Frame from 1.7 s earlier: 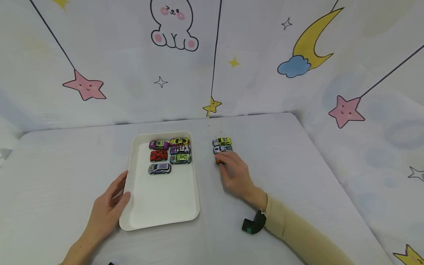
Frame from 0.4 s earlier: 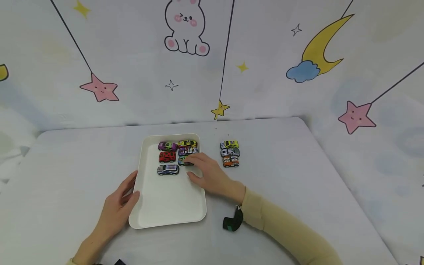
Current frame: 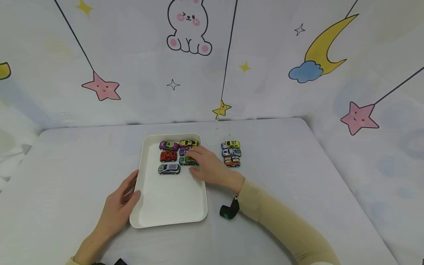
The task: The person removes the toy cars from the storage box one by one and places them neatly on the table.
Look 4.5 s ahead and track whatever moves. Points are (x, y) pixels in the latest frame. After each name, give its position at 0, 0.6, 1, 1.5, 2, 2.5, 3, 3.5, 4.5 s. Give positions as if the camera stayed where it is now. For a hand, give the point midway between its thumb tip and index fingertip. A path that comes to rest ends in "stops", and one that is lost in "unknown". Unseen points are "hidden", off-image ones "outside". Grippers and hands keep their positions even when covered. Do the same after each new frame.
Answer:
lime green and blue toy car: (189, 160) (189, 161) (189, 164) (189, 164) (187, 163) (185, 163) (202, 156) (226, 150) (250, 145)
right hand: (188, 163) (188, 162) (187, 164) (187, 164) (186, 163) (185, 164) (202, 157) (226, 151) (251, 144)

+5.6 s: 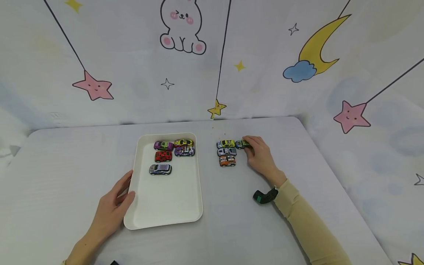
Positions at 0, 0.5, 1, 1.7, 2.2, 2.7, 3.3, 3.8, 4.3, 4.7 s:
right hand: (246, 143) (250, 139) (222, 160) (180, 162) (181, 153) stops

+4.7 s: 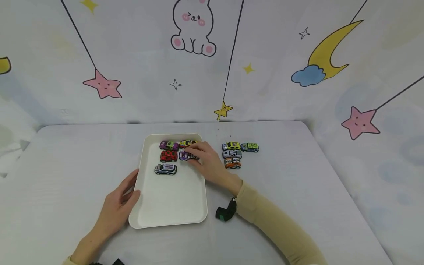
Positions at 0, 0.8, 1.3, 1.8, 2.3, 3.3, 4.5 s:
purple and white toy car: (189, 155) (213, 155) (231, 154) (244, 153) (250, 153) stops
right hand: (186, 156) (211, 156) (230, 155) (243, 153) (249, 154) (252, 154) (255, 154)

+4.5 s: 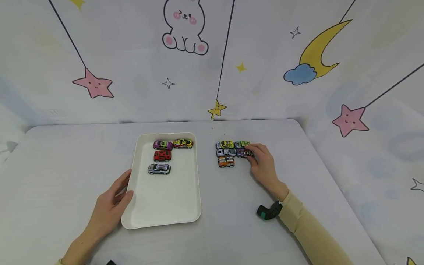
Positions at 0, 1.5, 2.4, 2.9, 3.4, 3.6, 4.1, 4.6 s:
right hand: (249, 152) (232, 152) (191, 156) (181, 147) stops

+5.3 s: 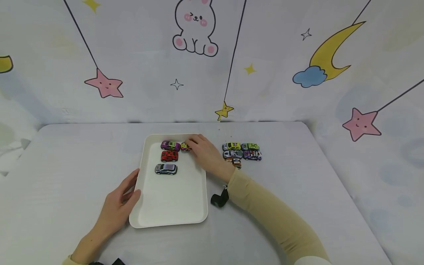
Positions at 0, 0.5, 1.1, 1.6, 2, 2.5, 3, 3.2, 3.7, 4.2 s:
yellow toy car with red trim: (189, 146) (191, 145) (201, 149) (213, 151) (222, 154) (232, 156) (242, 158) (247, 158) (251, 163) (250, 163)
right hand: (188, 145) (191, 144) (201, 149) (213, 151) (221, 154) (232, 156) (244, 159) (248, 159) (251, 164) (251, 164)

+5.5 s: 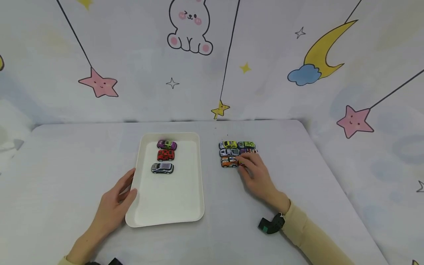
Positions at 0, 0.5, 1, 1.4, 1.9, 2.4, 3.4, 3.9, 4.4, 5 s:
silver toy car: (162, 168) (162, 168) (162, 168) (162, 168) (162, 168) (162, 168) (164, 170) (171, 167) (178, 165) (186, 159)
right hand: (238, 164) (225, 167) (200, 167) (187, 169) (172, 168) (164, 169) (169, 170) (176, 168) (182, 165) (191, 159)

